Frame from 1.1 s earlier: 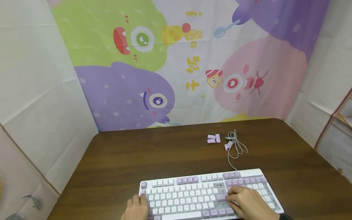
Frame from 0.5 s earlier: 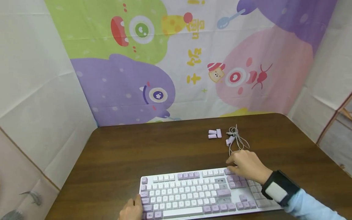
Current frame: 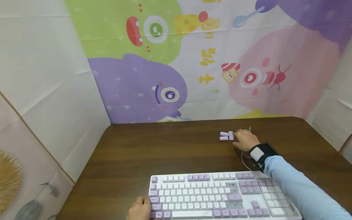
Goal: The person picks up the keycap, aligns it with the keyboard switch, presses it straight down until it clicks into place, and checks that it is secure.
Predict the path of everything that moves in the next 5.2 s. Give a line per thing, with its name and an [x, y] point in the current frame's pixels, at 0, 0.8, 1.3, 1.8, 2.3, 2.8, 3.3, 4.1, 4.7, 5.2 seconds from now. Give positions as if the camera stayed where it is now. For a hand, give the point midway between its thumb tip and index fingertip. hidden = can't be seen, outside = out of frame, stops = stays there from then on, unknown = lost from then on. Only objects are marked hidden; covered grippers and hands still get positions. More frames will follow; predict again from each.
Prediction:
long lilac shift keycap: [231, 136] [230, 162] [231, 173] [232, 195] [236, 203] [237, 205] [236, 205] hidden hidden [237, 205]
right hand: [229, 138] [223, 162] [227, 169] [229, 190] [233, 197] [235, 199] [238, 202] [237, 200] [230, 192] unknown

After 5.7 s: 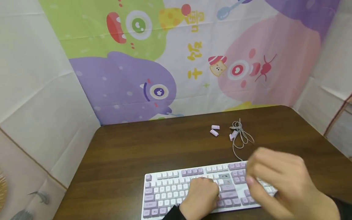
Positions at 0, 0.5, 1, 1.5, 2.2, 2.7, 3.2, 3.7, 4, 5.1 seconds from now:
wide lilac backspace keycap: [234, 134] [234, 134] [234, 134] [228, 138] [228, 138] [230, 141] [225, 167] [220, 169] [221, 170] [224, 174]
small lilac keycap: [231, 137] [231, 137] [231, 137] [223, 137] stops
left hand: [208, 191] [155, 189] [148, 189] [148, 187] [149, 186] [148, 186] [149, 184] [211, 172] [216, 171] [215, 170]
right hand: [242, 177] [233, 135] [231, 136] [223, 138] [224, 136] [224, 138] [221, 163] [221, 170] stops

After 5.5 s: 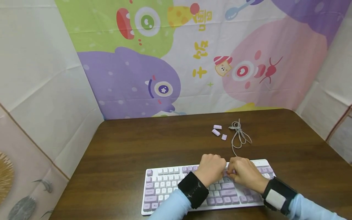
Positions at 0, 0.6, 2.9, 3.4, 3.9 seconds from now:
small lilac keycap: [224, 137] [224, 137] [224, 142] [230, 153] [229, 175]
right hand: [225, 172] [229, 174] [220, 142] [225, 151] [226, 170]

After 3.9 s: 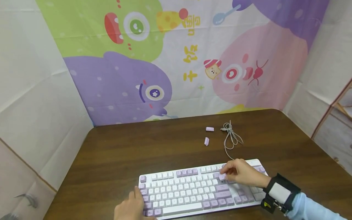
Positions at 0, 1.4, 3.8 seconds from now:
right hand: [219, 172] [219, 177] [205, 140]

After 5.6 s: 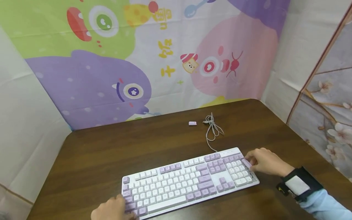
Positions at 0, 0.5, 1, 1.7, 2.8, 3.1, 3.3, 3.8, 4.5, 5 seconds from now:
oblong lilac enter keycap: [193, 123] [193, 123] [193, 123] [193, 123] [194, 125] [196, 126] [195, 129] [191, 139] [191, 139] [223, 149]
right hand: [242, 163] [241, 163] [244, 166] [245, 167] [244, 174] stops

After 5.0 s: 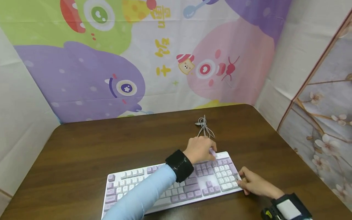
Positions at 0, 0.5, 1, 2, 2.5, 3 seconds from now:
oblong lilac enter keycap: [213, 152] [244, 180] [240, 183] stops
left hand: [212, 154] [236, 179] [230, 182] [229, 180] [228, 182] [229, 184]
right hand: [232, 177] [239, 177] [236, 178] [234, 176] [234, 178] [236, 179]

